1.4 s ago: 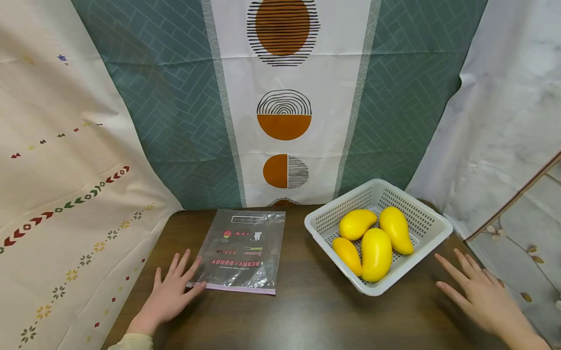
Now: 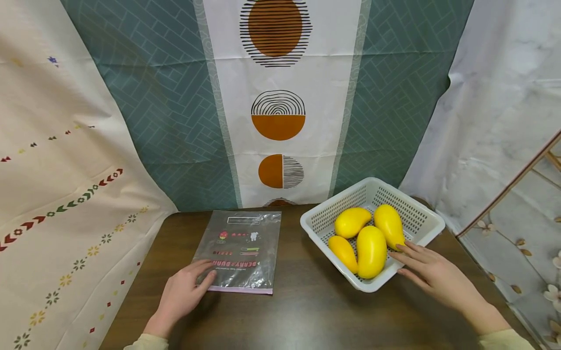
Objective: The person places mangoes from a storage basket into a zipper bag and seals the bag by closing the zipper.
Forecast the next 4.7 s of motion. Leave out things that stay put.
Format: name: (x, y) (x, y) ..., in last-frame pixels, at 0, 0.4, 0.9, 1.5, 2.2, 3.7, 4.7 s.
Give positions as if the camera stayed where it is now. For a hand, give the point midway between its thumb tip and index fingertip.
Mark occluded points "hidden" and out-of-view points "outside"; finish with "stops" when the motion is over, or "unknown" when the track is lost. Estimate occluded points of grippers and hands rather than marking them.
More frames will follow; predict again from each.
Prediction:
white plastic basket: (372, 232) (372, 232) (374, 232) (380, 232) (387, 232) (404, 223) (409, 218)
left hand: (213, 270) (222, 268) (223, 270) (225, 270) (226, 271) (223, 271) (220, 273)
right hand: (394, 266) (392, 267) (395, 269) (397, 270) (402, 271) (407, 260) (407, 252)

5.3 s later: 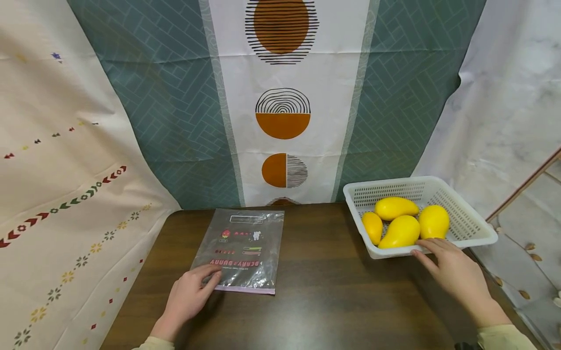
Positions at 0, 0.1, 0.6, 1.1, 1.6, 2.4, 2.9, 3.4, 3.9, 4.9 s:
clear zipper bag: (241, 250) (241, 250) (241, 250) (241, 250) (241, 249) (247, 248) (255, 246) (259, 246) (257, 247) (253, 247)
left hand: (219, 273) (218, 273) (215, 273) (202, 281) (200, 280) (204, 289) (220, 283) (229, 282) (229, 287) (220, 282)
right hand: (412, 250) (412, 249) (412, 248) (415, 252) (417, 260) (416, 264) stops

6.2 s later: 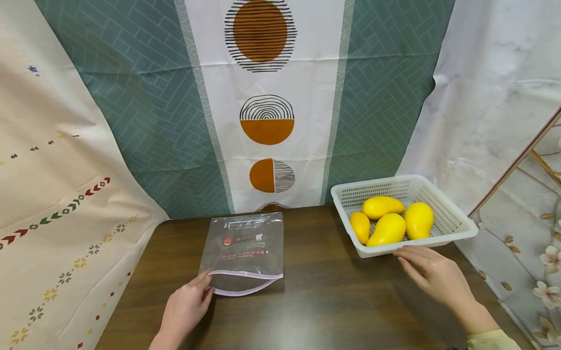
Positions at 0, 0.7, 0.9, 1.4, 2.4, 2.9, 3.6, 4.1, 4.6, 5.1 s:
right hand: (396, 258) (396, 252) (396, 250) (399, 241) (404, 235) (403, 232) (410, 233) (405, 230) (391, 229) (386, 227)

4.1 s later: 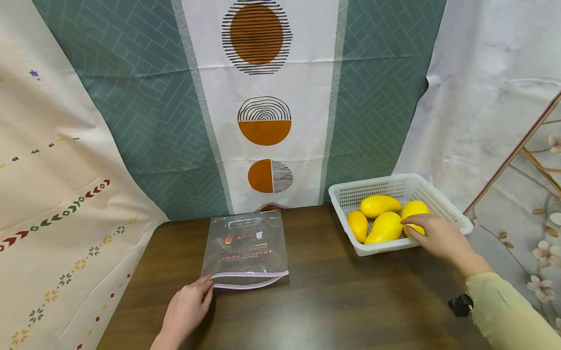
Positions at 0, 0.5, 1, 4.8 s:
right hand: (402, 228) (388, 227) (383, 225) (377, 224)

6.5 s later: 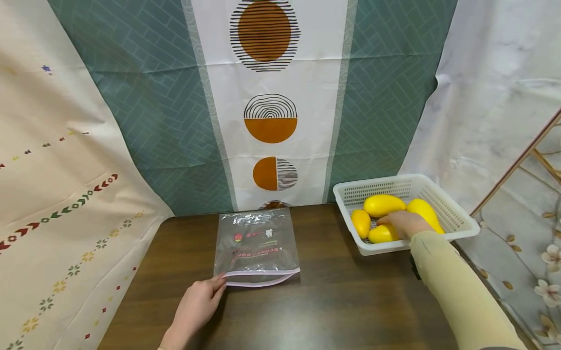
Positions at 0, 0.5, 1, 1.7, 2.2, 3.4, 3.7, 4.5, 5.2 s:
clear zipper bag: (256, 247) (256, 247) (257, 246) (258, 245) (259, 245) (260, 244) (260, 245) (265, 244) (268, 244)
yellow mango: hidden (387, 232) (391, 229) (390, 218) (385, 208) (361, 215) (355, 220) (335, 237) (319, 253)
left hand: (225, 283) (224, 282) (226, 281) (228, 280) (228, 280) (229, 279) (229, 278) (234, 277) (238, 277)

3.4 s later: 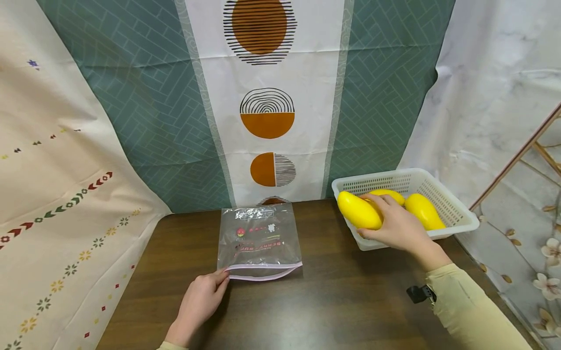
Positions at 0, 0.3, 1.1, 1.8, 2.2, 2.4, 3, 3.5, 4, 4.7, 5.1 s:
clear zipper bag: (259, 241) (258, 242) (263, 241) (266, 241) (267, 241) stops
yellow mango: (359, 211) (354, 216) (334, 234) (317, 250) (308, 257) (301, 265) (292, 282) (288, 281) (282, 283) (275, 278) (270, 279)
left hand: (227, 277) (228, 276) (232, 274) (236, 275) (237, 274) (237, 273) (238, 273) (240, 273) (241, 273) (244, 275) (244, 276)
right hand: (358, 214) (351, 219) (332, 237) (317, 253) (308, 261) (302, 269) (292, 283) (287, 283) (282, 286) (274, 283) (274, 287)

